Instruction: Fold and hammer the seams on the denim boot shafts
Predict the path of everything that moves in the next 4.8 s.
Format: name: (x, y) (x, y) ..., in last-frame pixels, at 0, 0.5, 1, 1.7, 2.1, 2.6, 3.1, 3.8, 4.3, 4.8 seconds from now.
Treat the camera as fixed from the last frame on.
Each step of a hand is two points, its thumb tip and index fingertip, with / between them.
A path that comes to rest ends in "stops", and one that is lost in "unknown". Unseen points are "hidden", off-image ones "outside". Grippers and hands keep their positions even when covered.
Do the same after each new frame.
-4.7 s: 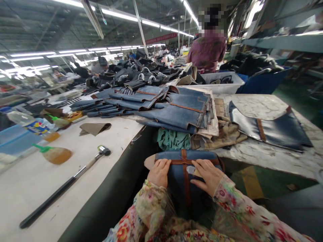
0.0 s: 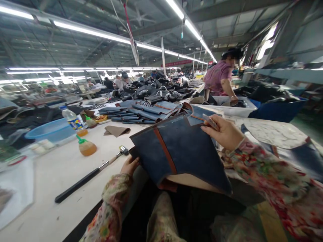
blue denim boot shaft with brown trim: (179, 151) (184, 150) (191, 164) (201, 183) (201, 181) (197, 183) (196, 182) (194, 179) (196, 181) (195, 182)
small metal seam scraper: (209, 122) (211, 118) (223, 156) (236, 197) (237, 195) (239, 182) (234, 178) (217, 175) (202, 173) (200, 174)
left hand: (140, 156)/(138, 152) (148, 160)/(146, 154) unknown

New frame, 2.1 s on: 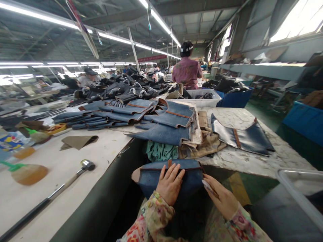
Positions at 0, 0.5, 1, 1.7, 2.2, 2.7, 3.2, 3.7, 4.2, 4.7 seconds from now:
blue denim boot shaft with brown trim: (176, 180) (173, 182) (172, 182) (169, 180) (171, 182) (170, 184) (170, 182) (170, 180) (169, 184) (168, 188)
small metal seam scraper: (207, 185) (209, 171) (205, 169) (190, 170) (177, 171) (174, 173) (173, 174) (172, 170) (180, 172) (160, 171)
left hand: (181, 180)/(185, 171) (192, 177)/(195, 169) (203, 180)/(202, 170) (187, 178)/(188, 170) (169, 181)/(172, 171) (166, 182)/(167, 173) (168, 180)/(171, 175) (170, 180)/(172, 173) (160, 180)/(163, 172) (155, 182)/(158, 172)
right hand: (208, 189)/(202, 179) (204, 173)/(201, 166) (210, 174)/(205, 165) (194, 175)/(188, 169) (180, 176)/(175, 169) (178, 177)/(172, 173) (176, 177)/(171, 173) (175, 173)/(170, 168) (184, 177)/(177, 173) (164, 175)/(158, 174)

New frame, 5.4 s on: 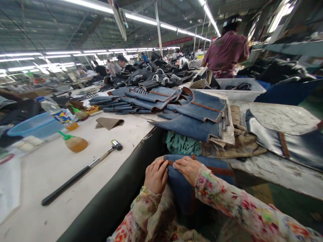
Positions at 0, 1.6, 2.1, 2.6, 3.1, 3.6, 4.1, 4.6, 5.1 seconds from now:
blue denim boot shaft with brown trim: (193, 183) (198, 183) (198, 184) (197, 182) (198, 181) (198, 178) (198, 178) (194, 183) (193, 184)
metal hammer with black grip: (89, 167) (169, 176) (176, 190) (175, 178) (194, 186) (210, 178) (210, 181) (128, 159) (113, 162)
small metal seam scraper: (175, 165) (224, 182) (225, 182) (226, 181) (227, 184) (226, 184) (226, 184) (221, 182) (186, 178)
left hand: (166, 170)/(168, 162) (164, 196)/(164, 190) (162, 205)/(162, 198) (164, 200)/(165, 190) (183, 194)/(182, 191) (201, 189)/(199, 188) (201, 190)/(198, 188) (124, 171)/(122, 168) unknown
right hand: (180, 169)/(174, 167) (231, 192)/(223, 179) (232, 192)/(223, 179) (234, 193)/(224, 180) (234, 195)/(225, 181) (235, 197)/(225, 183) (235, 198)/(226, 183) (230, 190)/(220, 180) (191, 181)/(188, 171)

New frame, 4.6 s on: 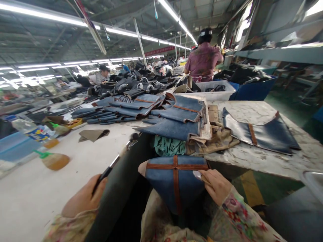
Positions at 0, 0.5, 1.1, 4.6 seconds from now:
blue denim boot shaft with brown trim: (176, 180) (179, 182) (178, 182) outside
blue denim boot shaft with brown trim: (183, 111) (183, 111) (183, 111) (189, 122)
metal hammer with black grip: (110, 167) (95, 174) (74, 183) (74, 183)
small metal seam scraper: (198, 175) (170, 177) (184, 177) (247, 184)
right hand: (205, 181)/(197, 173) (174, 179)/(171, 170) (194, 181)/(184, 171) (244, 183)/(239, 179)

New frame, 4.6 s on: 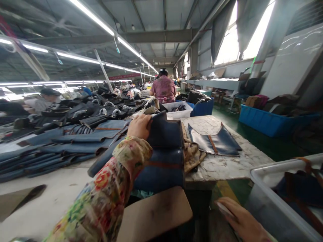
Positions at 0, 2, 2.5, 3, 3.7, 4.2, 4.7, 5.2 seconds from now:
blue denim boot shaft with brown trim: (159, 149) (107, 234) outside outside outside (154, 241) (152, 232) (151, 239)
small metal seam scraper: (223, 208) (146, 170) (193, 186) (198, 216) (197, 224) (191, 196) (192, 182) (182, 197)
left hand: (153, 120)/(152, 119) outside outside/(92, 237) (153, 220)/(157, 202) (167, 223)/(171, 207) (172, 211)/(174, 200) (187, 207)/(185, 194) (177, 213)/(176, 199)
right hand: (220, 209)/(215, 204) (141, 177)/(152, 177) (191, 191)/(193, 190) (193, 216)/(187, 205) (200, 228)/(189, 211) (186, 199)/(183, 190) (188, 185)/(184, 178) (188, 205)/(181, 193)

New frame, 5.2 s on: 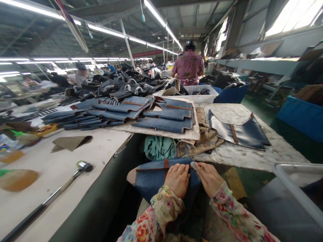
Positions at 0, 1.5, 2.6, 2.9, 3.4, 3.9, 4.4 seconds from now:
small metal seam scraper: (194, 165) (169, 171) (168, 170) (168, 168) (166, 165) (177, 167) (161, 168)
left hand: (188, 175)/(189, 166) (160, 183)/(163, 172) (162, 179)/(166, 171) (162, 177)/(166, 170) (162, 177)/(165, 168) (164, 179)/(167, 170) (155, 179)/(158, 169)
right hand: (199, 172)/(194, 163) (174, 175)/(169, 168) (173, 173)/(167, 171) (171, 170)/(166, 168) (172, 169)/(166, 164) (183, 169)/(176, 165) (166, 172)/(158, 168)

